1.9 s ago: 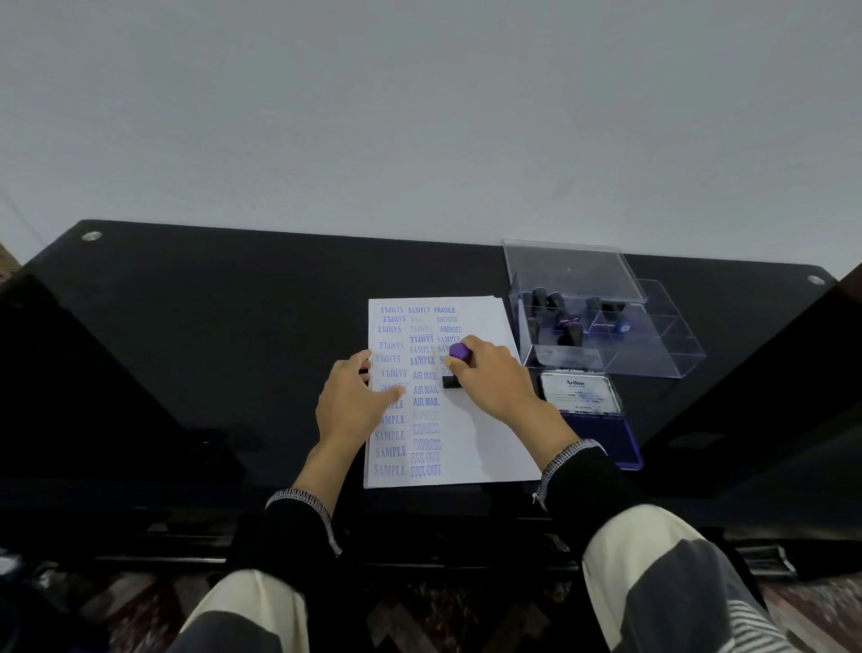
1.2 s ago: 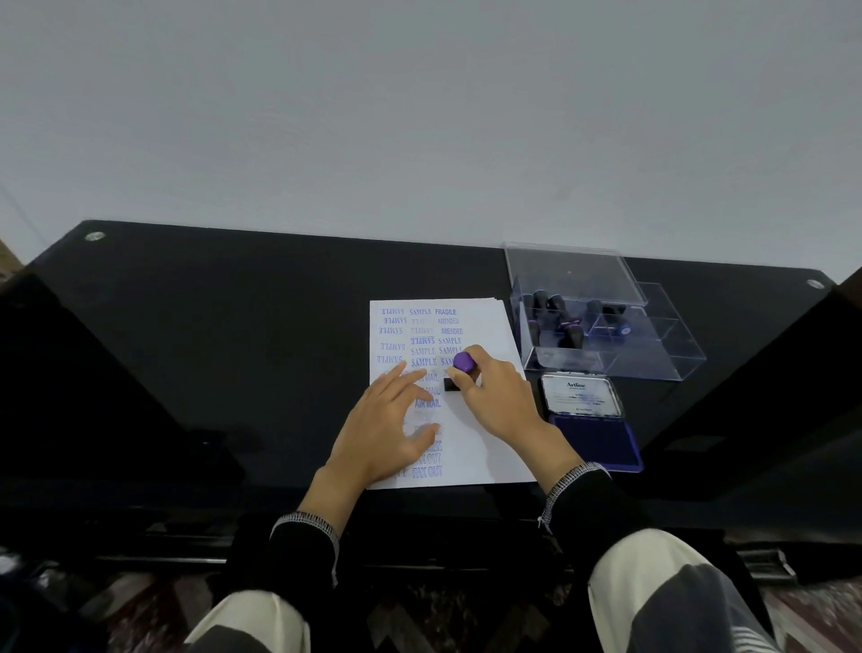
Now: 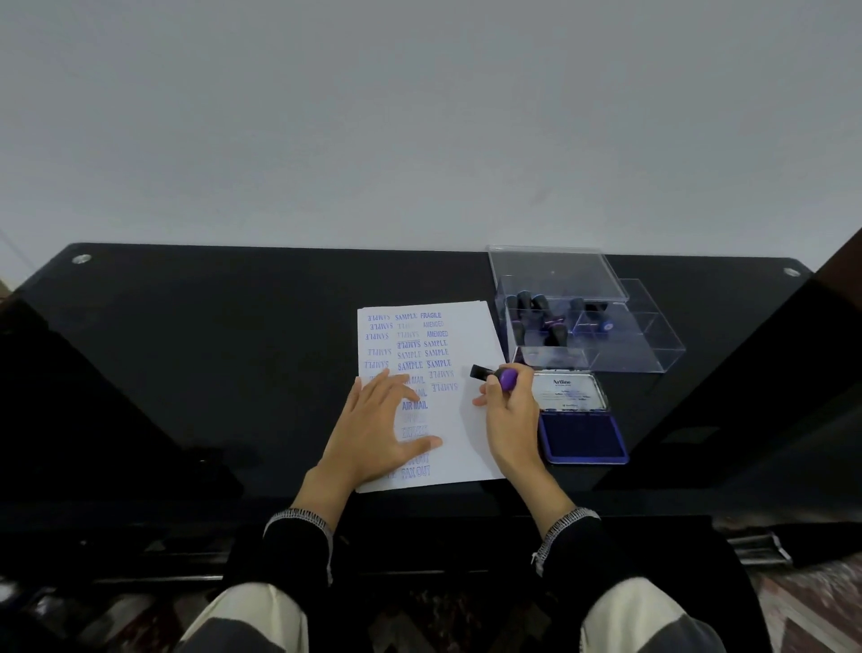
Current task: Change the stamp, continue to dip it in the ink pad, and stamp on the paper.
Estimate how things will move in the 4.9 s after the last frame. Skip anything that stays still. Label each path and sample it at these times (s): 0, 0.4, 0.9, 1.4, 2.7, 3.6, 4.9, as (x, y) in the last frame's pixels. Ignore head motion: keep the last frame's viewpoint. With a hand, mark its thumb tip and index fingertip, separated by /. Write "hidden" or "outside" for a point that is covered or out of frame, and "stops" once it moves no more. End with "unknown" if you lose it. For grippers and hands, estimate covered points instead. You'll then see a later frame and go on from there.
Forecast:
black rubber stamp with purple cap: (493, 377) (576, 373) (619, 412) (599, 417) (599, 417) (599, 419) (593, 410)
left hand: (440, 438)/(419, 397) (493, 418)/(498, 422) (554, 456)/(537, 404) (562, 459)/(540, 406) (564, 462)/(537, 397) stops
right hand: (495, 377)/(497, 371) (578, 361)/(572, 366) (609, 396)/(616, 414) (591, 405)/(603, 416) (594, 407)/(604, 416) (592, 408)/(603, 416) (588, 400)/(596, 409)

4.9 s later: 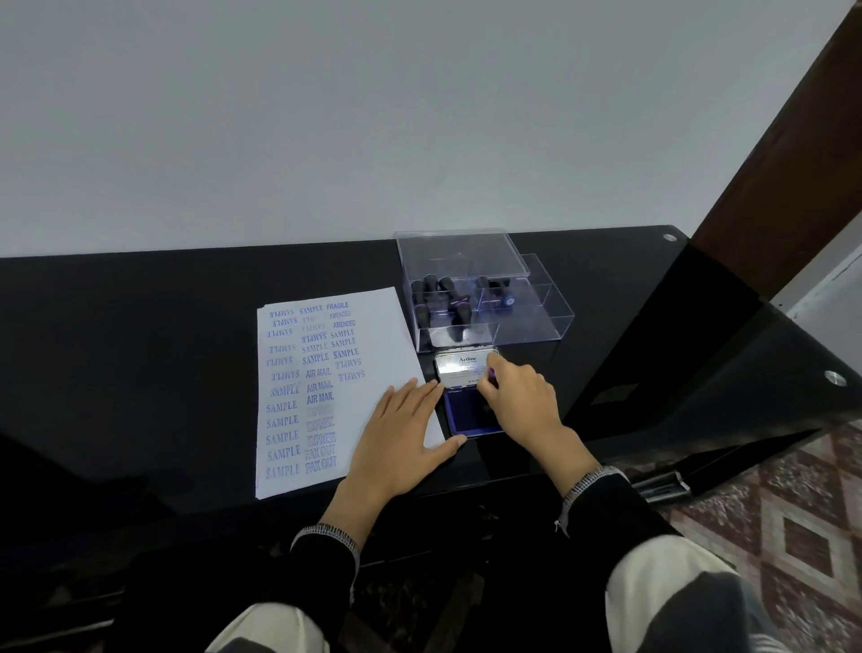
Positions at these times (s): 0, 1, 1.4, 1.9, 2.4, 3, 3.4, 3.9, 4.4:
black rubber stamp with purple cap: (492, 381) (498, 392) (492, 380) (435, 363) (394, 362) (353, 369) (351, 372) stops
left hand: (463, 432)/(441, 375) (463, 430)/(441, 374) (459, 423)/(441, 373) (326, 371)/(336, 361) (320, 410)/(305, 373) (325, 426)/(317, 375) (328, 429)/(333, 383) stops
right hand: (487, 372)/(494, 380) (493, 384)/(504, 390) (486, 374)/(493, 382) (434, 350)/(433, 363) (392, 350)/(398, 358) (338, 360)/(354, 365) (337, 365)/(350, 364) (335, 366)/(348, 362) (334, 371)/(346, 372)

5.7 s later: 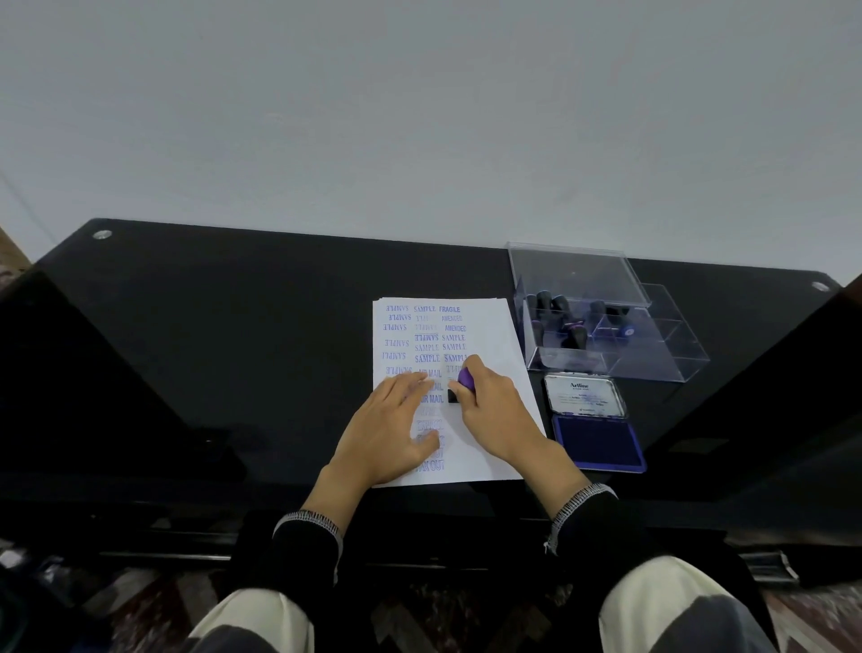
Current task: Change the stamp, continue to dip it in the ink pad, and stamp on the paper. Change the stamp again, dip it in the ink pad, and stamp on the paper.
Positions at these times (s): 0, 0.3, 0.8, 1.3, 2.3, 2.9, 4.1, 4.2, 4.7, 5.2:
black rubber stamp with purple cap: (462, 385) (461, 382) (458, 377) (460, 378) (459, 382) (479, 368) (501, 389) (518, 380) (604, 317) (566, 323)
left hand: (438, 428)/(429, 376) (438, 427)/(430, 376) (437, 429)/(430, 376) (437, 428)/(430, 376) (437, 428)/(429, 378) (436, 429)/(430, 377) (447, 426)/(437, 374) (456, 416)/(445, 369) (496, 392)/(485, 361) (499, 395)/(485, 367)
right hand: (454, 380)/(465, 384) (453, 375)/(464, 381) (452, 368)/(459, 371) (452, 372)/(459, 372) (453, 379)/(461, 380) (475, 353)/(484, 365) (493, 398)/(499, 384) (506, 385)/(515, 371) (591, 310)/(603, 312) (557, 322)/(574, 317)

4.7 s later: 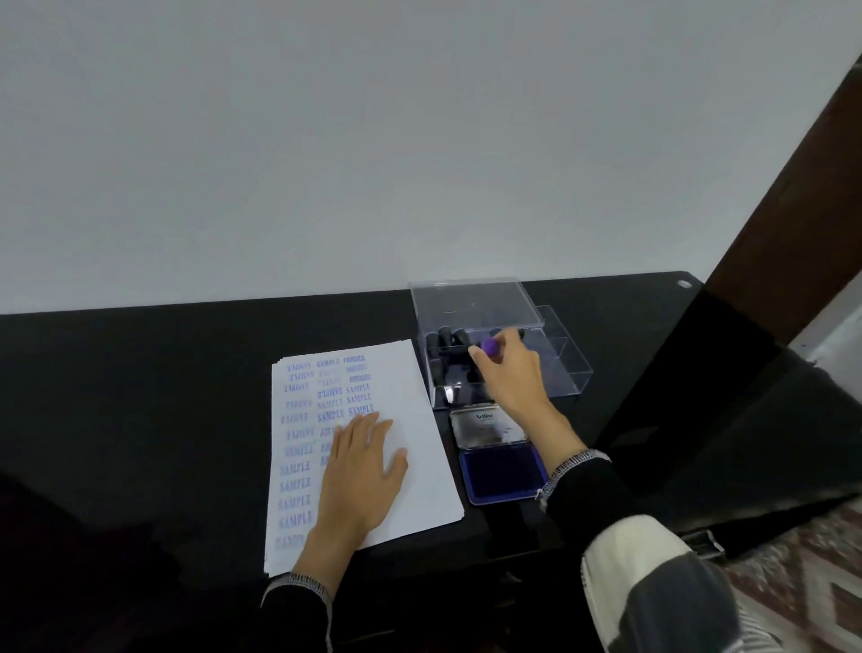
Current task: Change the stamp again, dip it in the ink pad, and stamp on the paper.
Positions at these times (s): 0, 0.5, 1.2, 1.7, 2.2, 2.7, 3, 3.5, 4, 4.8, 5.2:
black rubber stamp with purple cap: (488, 350) (462, 358) (457, 372) stops
black rubber stamp with purple cap: (436, 372) (436, 372) (436, 372) (440, 373) (473, 325) (509, 421) (517, 433) (504, 443) (498, 443) (501, 451) (499, 444)
left hand: (400, 442)/(387, 410) (403, 444)/(389, 416) (402, 442)/(389, 415) (400, 441)/(388, 411) (404, 450)/(399, 442) (405, 465)/(424, 454) (458, 501)/(452, 455) (475, 501)/(456, 444) stops
right hand: (475, 346)/(488, 345) (453, 359)/(469, 351) (455, 372)/(473, 361) (438, 371)/(460, 359) (458, 324)/(468, 330) (505, 422)/(512, 404) (499, 428)/(502, 411) (491, 442)/(497, 427) (491, 438)/(497, 430) (496, 452)/(502, 448) (493, 442)/(497, 433)

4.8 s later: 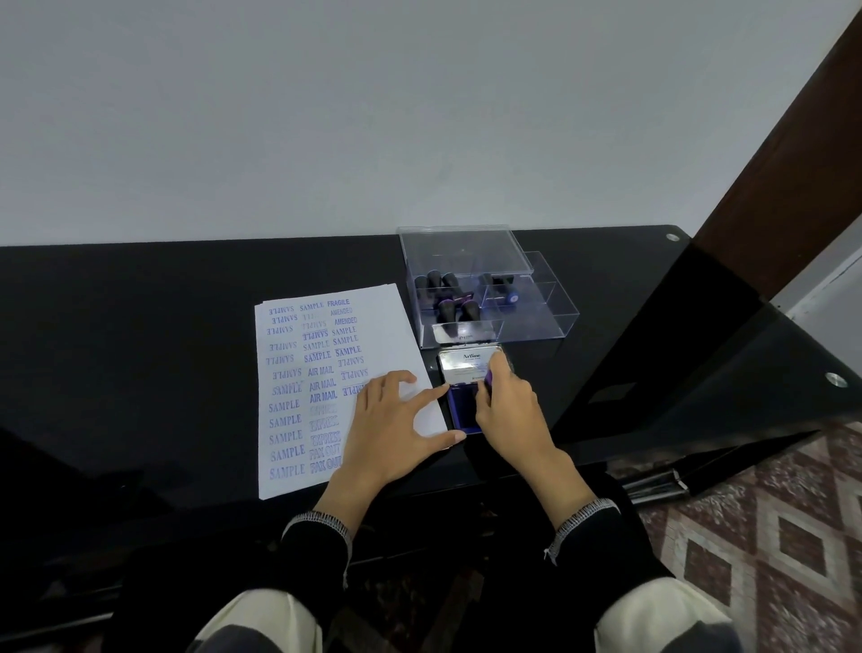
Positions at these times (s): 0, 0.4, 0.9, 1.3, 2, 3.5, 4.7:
black rubber stamp with purple cap: (488, 382) (485, 377) (485, 380) (488, 383) (485, 380) (491, 376) (362, 383)
left hand: (462, 429)/(444, 381) (462, 429)/(445, 381) (460, 429)/(444, 381) (462, 430)/(444, 381) (462, 430)/(444, 382) (436, 394)/(434, 377) (329, 452)/(334, 384)
right hand: (482, 386)/(488, 381) (480, 377)/(483, 368) (482, 379)/(486, 373) (484, 385)/(489, 381) (482, 383)/(487, 377) (485, 375)/(490, 369) (350, 378)/(359, 378)

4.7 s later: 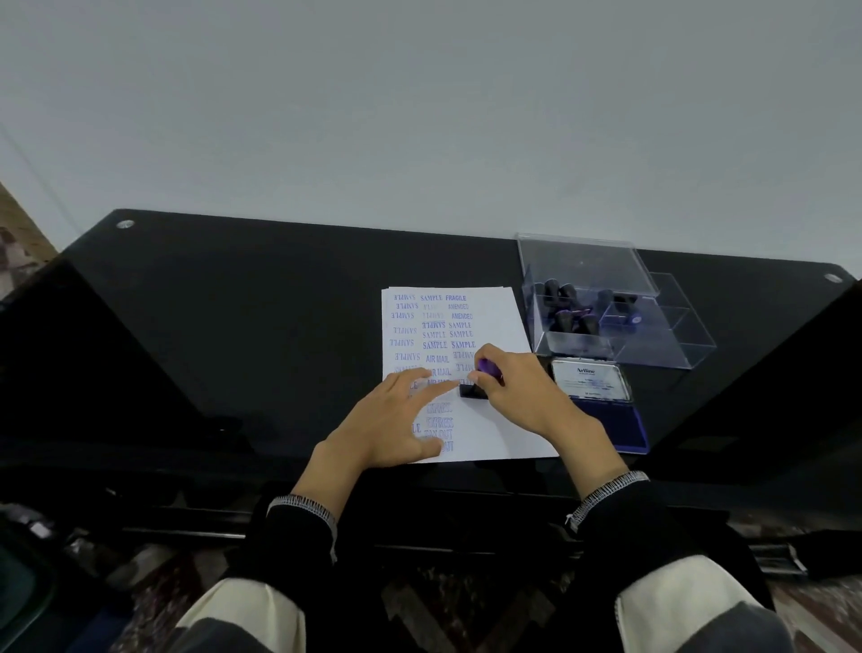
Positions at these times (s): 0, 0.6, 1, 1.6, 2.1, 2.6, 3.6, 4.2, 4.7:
left hand: (442, 435)/(453, 373) (443, 435)/(457, 381) (443, 437)/(458, 383) (446, 438)/(455, 386) (447, 436)/(455, 387) (447, 437)/(435, 373) stops

